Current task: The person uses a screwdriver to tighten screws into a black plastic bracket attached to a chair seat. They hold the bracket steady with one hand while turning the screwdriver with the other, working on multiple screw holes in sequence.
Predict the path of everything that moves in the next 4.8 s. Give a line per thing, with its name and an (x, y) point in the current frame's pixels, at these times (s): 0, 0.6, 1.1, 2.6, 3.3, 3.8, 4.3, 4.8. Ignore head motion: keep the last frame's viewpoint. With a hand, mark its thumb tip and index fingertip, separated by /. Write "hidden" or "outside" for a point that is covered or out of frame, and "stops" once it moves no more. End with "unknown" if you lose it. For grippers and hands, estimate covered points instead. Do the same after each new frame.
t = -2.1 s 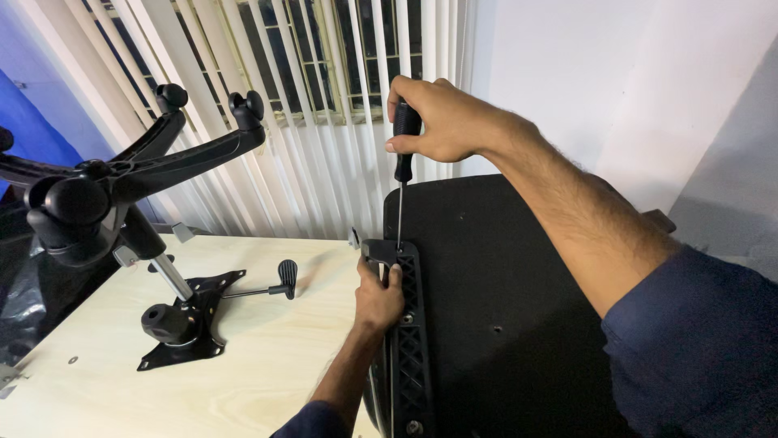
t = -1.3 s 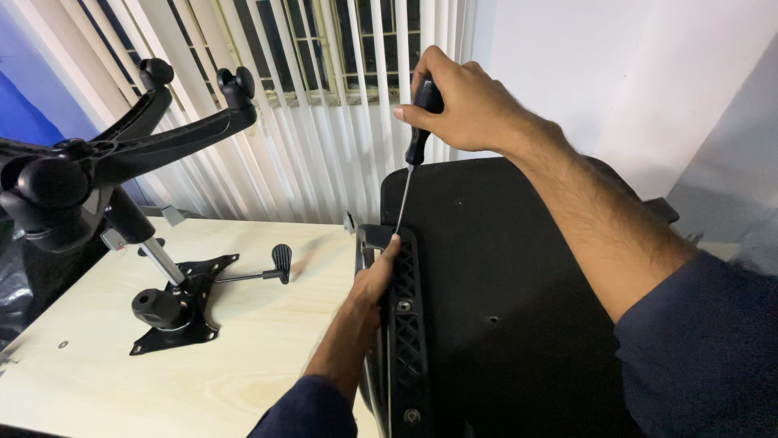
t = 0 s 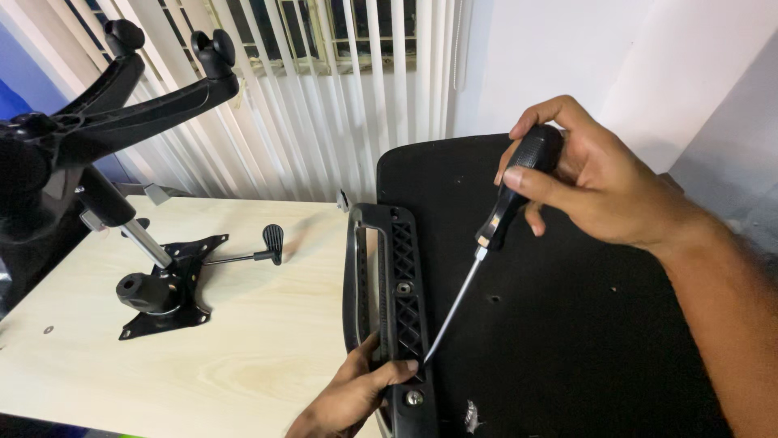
black-handled screwdriver: (492, 234) (542, 201) (492, 342) (450, 299) (435, 305) (465, 316) (458, 317) (471, 322)
silver screw: (415, 398) (415, 398) (416, 362) hidden hidden (403, 355) (401, 358) (400, 362)
left hand: (412, 365)/(372, 342) (412, 346)/(382, 325) (410, 319)/(387, 277) (378, 290)/(382, 270) (355, 286)/(381, 274) (371, 295)/(360, 282) (379, 302)/(371, 278) (368, 317)/(377, 285)
right hand: (516, 179)/(512, 144) (578, 132)/(584, 86) (423, 379)/(437, 366) (406, 366)/(413, 344) (418, 374)/(404, 351) (414, 379)/(391, 353) (409, 392)/(408, 367) (410, 393)/(395, 355)

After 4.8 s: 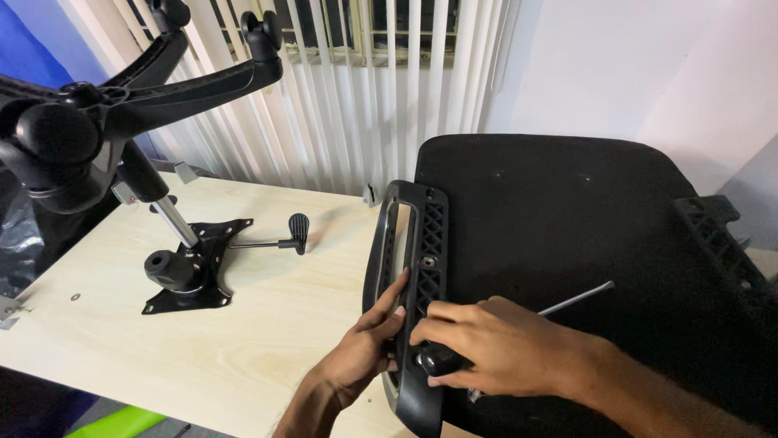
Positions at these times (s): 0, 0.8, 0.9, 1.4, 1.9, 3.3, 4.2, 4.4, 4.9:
black-handled screwdriver: (504, 326) (514, 330) (500, 327) (494, 316) (501, 321) (527, 359) (520, 361) (531, 360) (497, 360)
left hand: (395, 313)/(404, 281) (398, 340)/(403, 285) (401, 338)/(404, 285) (411, 325)/(405, 290) (411, 326)/(394, 284) (415, 319)/(409, 289) (418, 335)/(407, 289) (413, 330)/(410, 290) (418, 337)/(408, 290)
right hand: (440, 392)/(424, 352) (461, 388)/(425, 354) (457, 392)/(425, 362) (449, 394)/(437, 368) (446, 383)/(432, 350) (438, 375)/(456, 355) (430, 375)/(446, 361) (425, 372)/(447, 354) (422, 370)/(452, 342)

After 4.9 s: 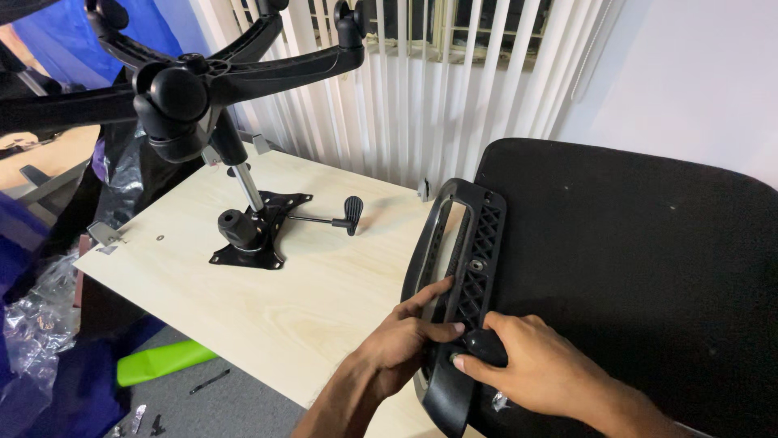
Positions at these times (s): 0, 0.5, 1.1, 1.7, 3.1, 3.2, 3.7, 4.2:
black-handled screwdriver: (535, 371) (577, 257) (626, 223) (561, 206) (523, 241) (506, 245) (523, 246) (507, 238)
left hand: (458, 330)/(454, 284) (453, 355)/(450, 280) (455, 352)/(450, 279) (450, 363)/(453, 276) (449, 359)/(450, 280) (447, 360)/(447, 282) (445, 355)/(446, 280) (445, 350)/(446, 279)
right hand: (457, 362)/(490, 344) (524, 260)/(504, 221) (663, 139)/(662, 97) (596, 133)/(610, 74) (489, 172)/(555, 114) (492, 183)/(529, 111) (512, 209)/(536, 150) (504, 223)/(502, 184)

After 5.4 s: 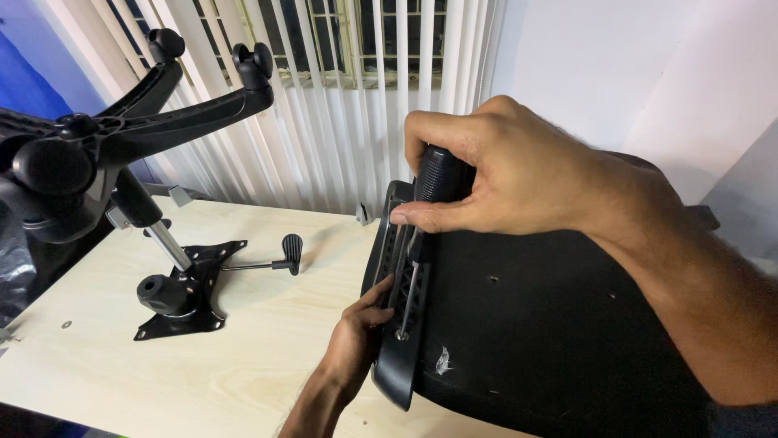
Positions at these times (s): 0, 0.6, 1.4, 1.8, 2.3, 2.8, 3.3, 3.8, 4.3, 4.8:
black-handled screwdriver: (422, 241) (413, 240) (408, 239) (406, 244) (402, 246) (397, 245) (393, 246) (395, 258) (393, 248) (409, 244)
black chair seat with armrest brackets: (553, 274) (535, 275) stops
left hand: (387, 313)/(393, 280) (398, 346)/(396, 277) (390, 345)/(387, 279) stops
right hand: (418, 223)/(428, 186) (409, 232)/(391, 179) (401, 215)/(385, 173) (397, 222)/(394, 182) (383, 220)/(387, 196) (393, 228)/(384, 200) (393, 237)/(376, 199) (398, 254)/(388, 227) (393, 229)/(370, 190) (397, 230)/(402, 187)

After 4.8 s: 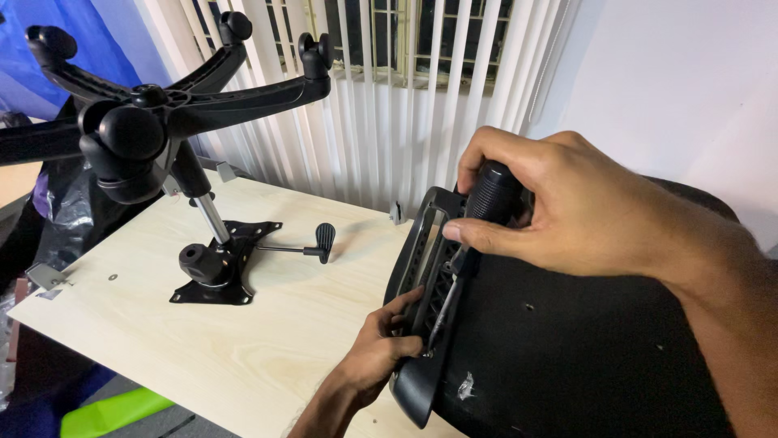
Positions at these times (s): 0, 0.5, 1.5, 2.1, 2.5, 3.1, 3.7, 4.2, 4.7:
black-handled screwdriver: (467, 258) (460, 266) (450, 266) (453, 274) (462, 277) (450, 267) (467, 265) (472, 276) (459, 284)
black chair seat with armrest brackets: (588, 308) (588, 308) (588, 308) (588, 308) (588, 308) (588, 308) (588, 308) (598, 319) (579, 325)
silver screw: (428, 353) (428, 353) (428, 355) (426, 358) (427, 356) (425, 355) (435, 366) (435, 375) (412, 374)
left hand: (417, 352)/(418, 293) (415, 352)/(417, 294) (414, 354)/(416, 294) (415, 355)/(418, 296) (415, 352)/(418, 298) (428, 329)/(415, 299) (436, 326)/(422, 294) (431, 313)/(422, 292) (420, 304)/(422, 293)
right hand: (457, 242)/(466, 198) (434, 254)/(448, 213) (449, 255)/(438, 204) (456, 269)/(429, 208) (454, 275)/(459, 232) (441, 257)/(430, 198) (464, 254)/(463, 202) (460, 247)/(478, 210) (447, 247)/(479, 216)

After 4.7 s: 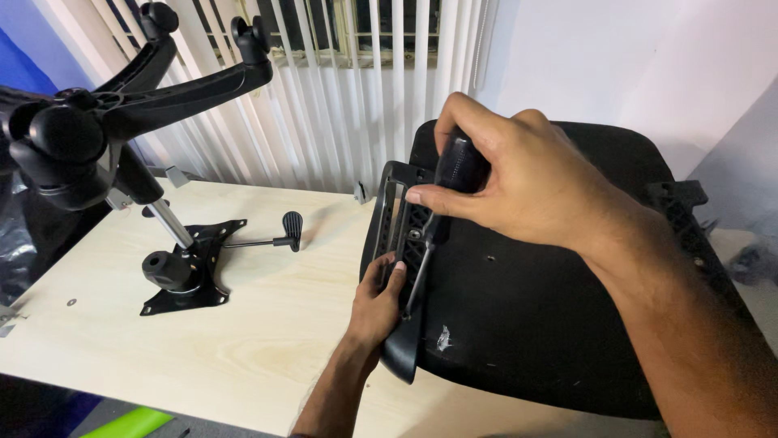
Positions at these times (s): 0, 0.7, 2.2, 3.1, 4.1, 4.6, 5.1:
black-handled screwdriver: (436, 226) (416, 240) (417, 239) (402, 228) (397, 229) (399, 230) (418, 224)
black chair seat with armrest brackets: (547, 251) (533, 252) (535, 226) (486, 213) stops
silver screw: (406, 315) (399, 315) (400, 304) (397, 301) (392, 306) (394, 308) (403, 302)
left hand: (402, 267)/(403, 258) (405, 269)/(396, 257) (420, 272)/(405, 257) (423, 268)/(402, 254) stops
right hand: (421, 195)/(446, 161) (402, 227)/(414, 176) (412, 226)/(400, 191) (402, 217)/(384, 165) (387, 206)/(377, 151) (398, 177)/(379, 145) (400, 185)/(412, 160)

